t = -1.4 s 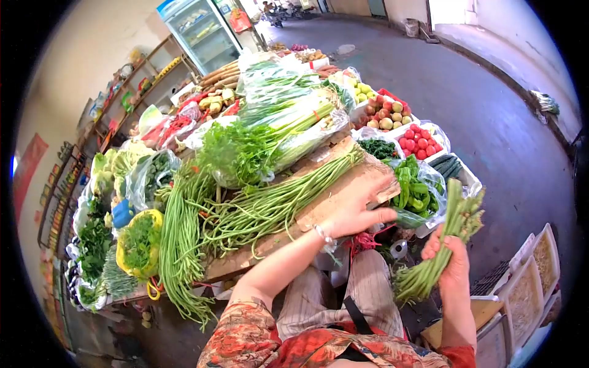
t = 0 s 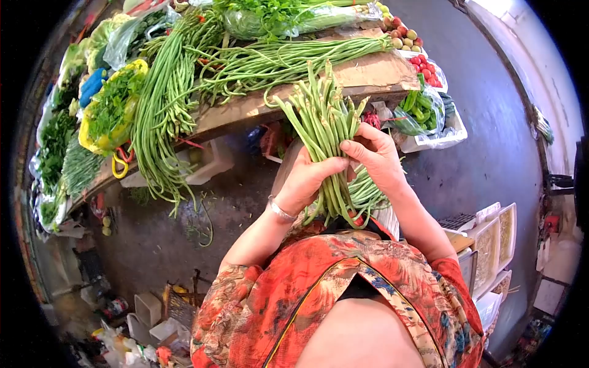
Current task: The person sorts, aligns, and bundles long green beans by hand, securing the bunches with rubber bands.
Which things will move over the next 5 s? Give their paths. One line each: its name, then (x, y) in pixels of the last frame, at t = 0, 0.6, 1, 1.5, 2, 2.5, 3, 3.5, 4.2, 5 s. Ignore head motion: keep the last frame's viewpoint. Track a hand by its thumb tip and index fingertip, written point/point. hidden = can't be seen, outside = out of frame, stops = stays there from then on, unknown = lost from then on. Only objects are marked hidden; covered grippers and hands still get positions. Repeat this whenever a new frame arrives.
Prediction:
bunch of long green beans: (328, 143) (316, 143) (318, 145) (320, 144) (319, 144) (321, 143) (321, 145) stops
small handful of long green beans: hidden (346, 140) (350, 141) (352, 143) (356, 149) (355, 152) (365, 152) (362, 151) (355, 151) (358, 155)
left hand: (345, 161)/(348, 142) (332, 153)/(333, 137) (334, 155)/(334, 138) (335, 155)/(335, 136) (335, 155)/(333, 136) (338, 154)/(336, 137) (336, 153)/(337, 142) (340, 157)/(338, 144) (337, 152)/(332, 132) (336, 151)/(331, 137)
right hand: (346, 144)/(343, 141) (354, 131)/(345, 128) (362, 122)/(349, 120) (375, 116)/(354, 116) (369, 104)/(350, 111) (326, 117)/(330, 107) (361, 108)/(359, 103) (357, 108)/(351, 117) (355, 109)/(348, 120) (344, 133)/(341, 134)

